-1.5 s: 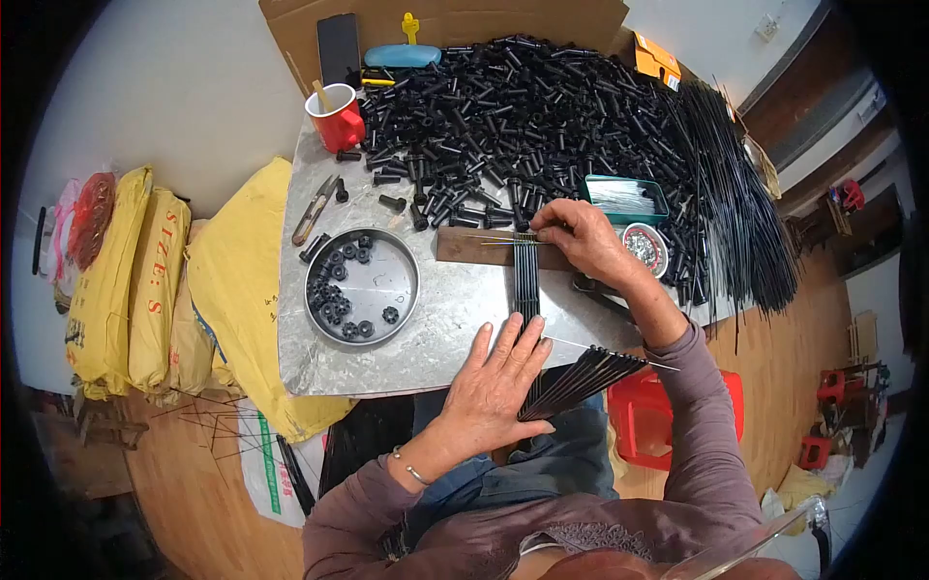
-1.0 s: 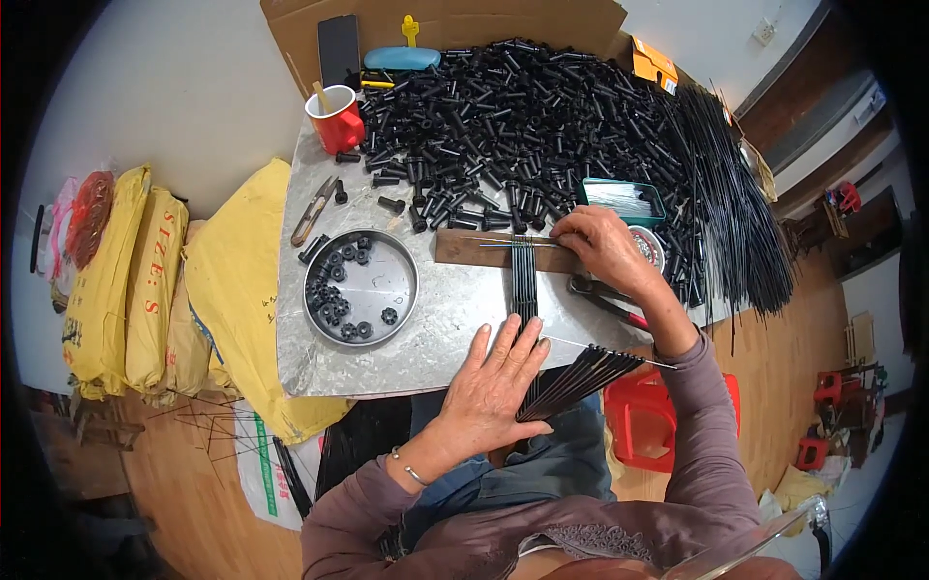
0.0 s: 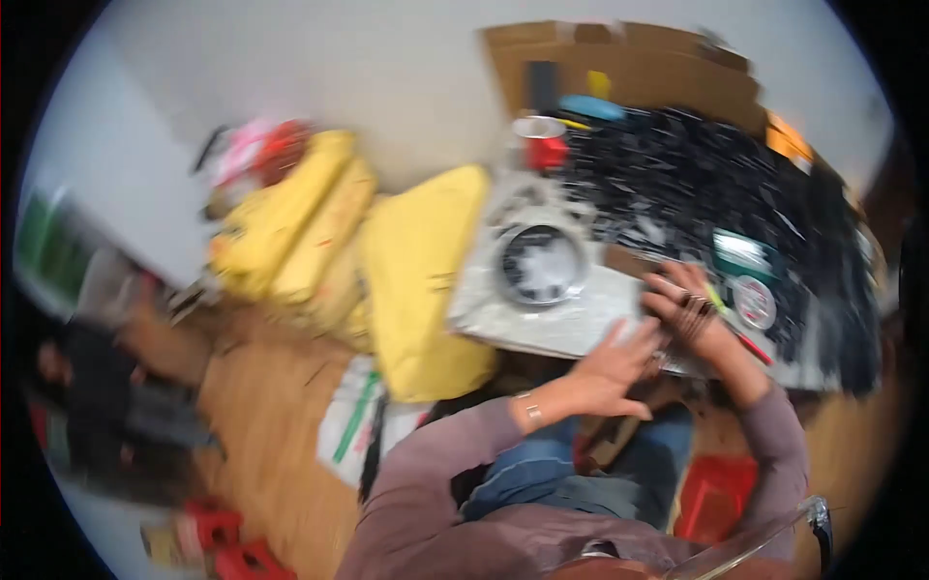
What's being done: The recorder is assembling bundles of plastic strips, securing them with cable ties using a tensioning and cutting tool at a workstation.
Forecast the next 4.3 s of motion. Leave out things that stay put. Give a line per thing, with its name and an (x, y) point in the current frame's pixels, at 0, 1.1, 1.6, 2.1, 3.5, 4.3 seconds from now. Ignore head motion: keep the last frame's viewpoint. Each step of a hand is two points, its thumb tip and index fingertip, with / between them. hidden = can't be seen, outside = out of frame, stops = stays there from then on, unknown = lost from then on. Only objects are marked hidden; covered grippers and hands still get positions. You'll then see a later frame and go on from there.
bundle of black ribs threaded with wire: (665, 341) (583, 399) (595, 494) (581, 477) (620, 429) (630, 478)
left hand: (643, 416)/(668, 354) (463, 256)/(444, 223) (580, 499)/(566, 502) (599, 468)/(588, 475) (643, 415)/(648, 416) (664, 422)/(666, 431)
right hand: (659, 321)/(651, 302) (605, 448)/(597, 447) (592, 504)/(591, 509) (607, 496)/(590, 484) (577, 493)/(569, 487) (785, 524)/(697, 502)

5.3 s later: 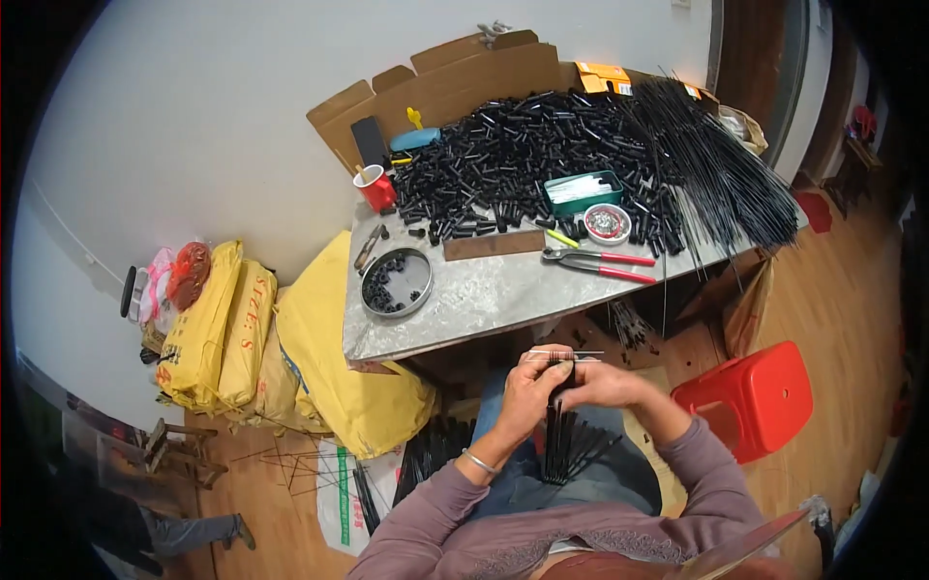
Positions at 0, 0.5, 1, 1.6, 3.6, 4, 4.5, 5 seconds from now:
bundle of black ribs threaded with wire: (557, 428) (562, 404) (579, 386) (579, 383) (537, 416) (552, 417) (541, 413) (540, 410)
black plastic cap with flared tip: hidden hidden hidden (505, 169) (415, 292) (484, 338) (480, 338) (476, 336)
black plastic runner tube: hidden hidden hidden hidden (443, 314) (516, 348) stops
left hand: (563, 366)/(567, 359) (511, 216)/(510, 221) (500, 129)/(496, 127) (506, 174)/(502, 171) (426, 270)/(433, 271) (507, 338)/(517, 331) (512, 338)/(516, 328) (506, 334)/(507, 328)
right hand: (562, 404)/(551, 397) (552, 368)/(537, 370) (563, 364)/(551, 366) (567, 362)/(551, 367) (526, 374)/(515, 379) (536, 379)/(525, 375) stops

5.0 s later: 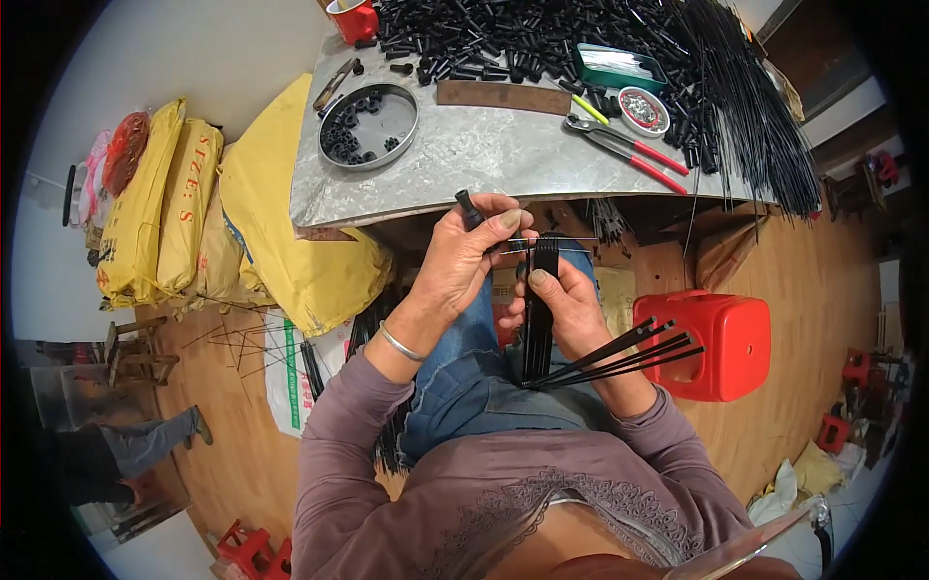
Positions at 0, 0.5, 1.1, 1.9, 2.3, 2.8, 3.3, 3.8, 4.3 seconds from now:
black plastic cap with flared tip: (469, 210) (472, 208) (470, 208) (472, 211) (467, 211) (466, 243) (480, 248) (479, 238) (485, 241)
left hand: (512, 214)/(512, 206) (513, 213)/(512, 202) (511, 210)/(511, 201) (513, 219)/(512, 212) (511, 212)/(513, 209) (512, 246)/(508, 249) (522, 250)/(515, 248) (526, 249)/(521, 233) (524, 249)/(524, 232)
right hand: (536, 270)/(522, 270) (536, 267)/(523, 269) (537, 266)/(523, 268) (533, 270)/(522, 274) (528, 270)/(518, 275) (534, 268)/(520, 262) (540, 271)/(527, 258) (538, 273)/(529, 268) (531, 278)/(531, 291)

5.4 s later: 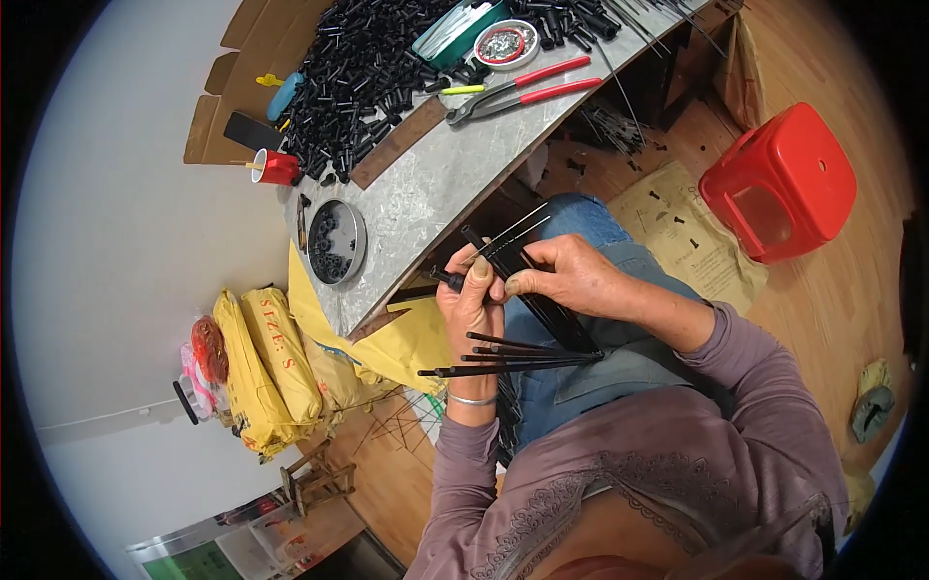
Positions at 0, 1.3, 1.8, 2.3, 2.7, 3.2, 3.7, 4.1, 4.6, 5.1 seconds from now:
bundle of black ribs threaded with wire: (549, 310) (547, 315) (548, 308) (538, 313) (536, 314) (535, 314) (534, 316) (531, 317) (538, 310) (548, 312)
black plastic cap with flared tip: (449, 278) (458, 279) (410, 223) (452, 217) (453, 212) (449, 218) (452, 220) (453, 229) (460, 228) (469, 228)
black plastic runner tube: (475, 239) (484, 245) (497, 232) (484, 246) (483, 245) (480, 248) (482, 250) (482, 252) hidden hidden
left hand: (478, 258)/(476, 257) (496, 267)/(490, 253) (384, 221)/(419, 191) (452, 222)/(471, 200) (461, 221)/(474, 195) (451, 227)/(463, 195) (453, 233)/(466, 205) (446, 238)/(465, 213) (493, 266)/(479, 244) (503, 279)/(494, 244)
right hand: (514, 286)/(513, 286) (506, 286)/(495, 252) (508, 277)/(501, 236) (502, 277)/(498, 261) (499, 275)/(502, 268) (498, 279)/(500, 269) (499, 277)/(497, 267) (499, 278)/(497, 272) (507, 279)/(503, 267) (515, 283)/(526, 281)

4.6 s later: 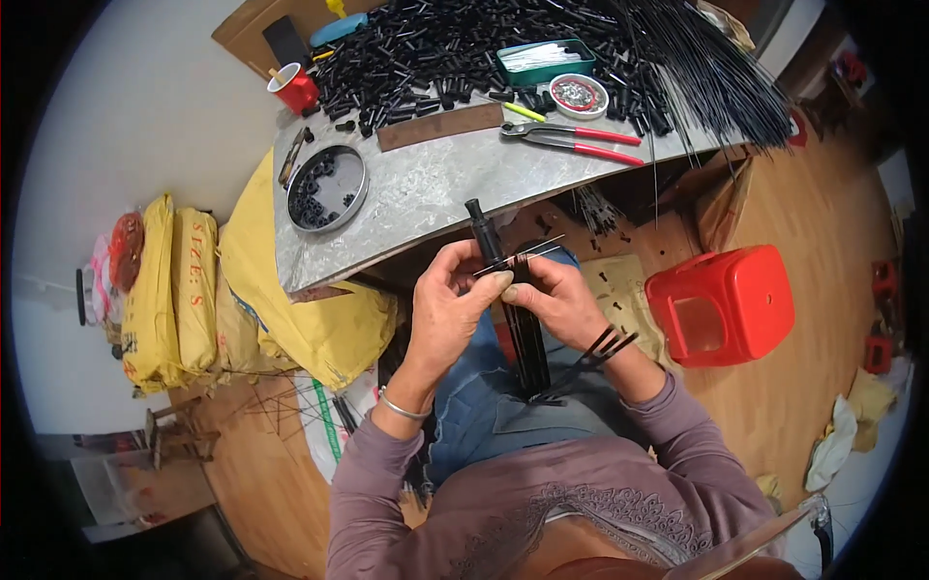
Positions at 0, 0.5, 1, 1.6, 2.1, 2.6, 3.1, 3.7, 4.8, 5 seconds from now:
bundle of black ribs threaded with wire: (525, 331) (536, 335) (538, 340) (526, 317) (508, 322) (521, 321) stops
black plastic cap with flared tip: (482, 228) (494, 231) (494, 229) (500, 202) (481, 209) stops
left hand: (504, 275)/(492, 250) (511, 290)/(511, 256) (508, 284)/(513, 248) (538, 266)/(452, 212) (495, 253)/(479, 233) (499, 264)/(486, 240) (489, 262)/(474, 238) (496, 268)/(483, 243) (495, 254)/(487, 233) (489, 252)/(490, 236)
right hand: (506, 292)/(501, 281) (514, 299)/(519, 302) (517, 288)/(497, 275) (508, 261)/(496, 240) (497, 277)/(515, 271) (502, 286)/(509, 293) (498, 284)/(517, 296) (499, 279)/(501, 289) (499, 274)/(514, 287) (496, 276)/(514, 282)

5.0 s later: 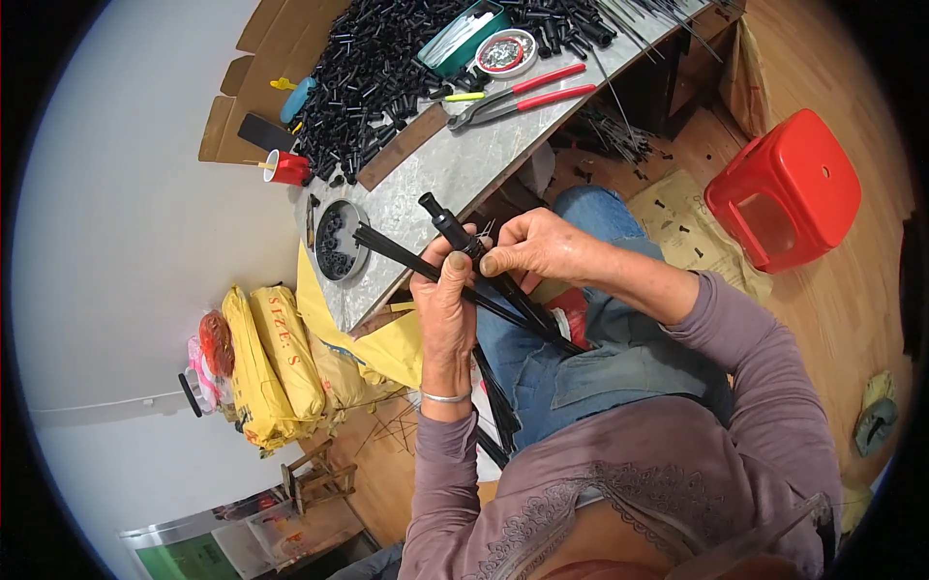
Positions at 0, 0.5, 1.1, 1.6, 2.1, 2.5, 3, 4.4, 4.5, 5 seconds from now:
bundle of black ribs threaded with wire: (515, 299) (514, 299) (513, 294) (508, 295) (506, 295) (504, 302) (491, 296) (501, 301) stops
red-handled cutting pincers: (517, 97) (517, 97) (517, 97) (517, 97) (517, 97) (510, 103) (533, 169) (552, 218) (549, 222) (546, 229)
left hand: (456, 252)/(464, 232) (462, 245)/(480, 223) (459, 236)/(491, 222) (447, 238)/(478, 225) (455, 241)/(480, 227) (464, 257)/(494, 238) (445, 247)/(472, 242) (451, 253)/(482, 241) stops
right hand: (480, 267)/(507, 263) (481, 266)/(491, 256) (479, 261)/(486, 237) (490, 241)/(498, 243) (501, 228)/(506, 246) (529, 112)/(539, 94) (569, 201)/(578, 178) (622, 218)/(605, 200) (620, 215)/(598, 198) (609, 219)/(586, 201)

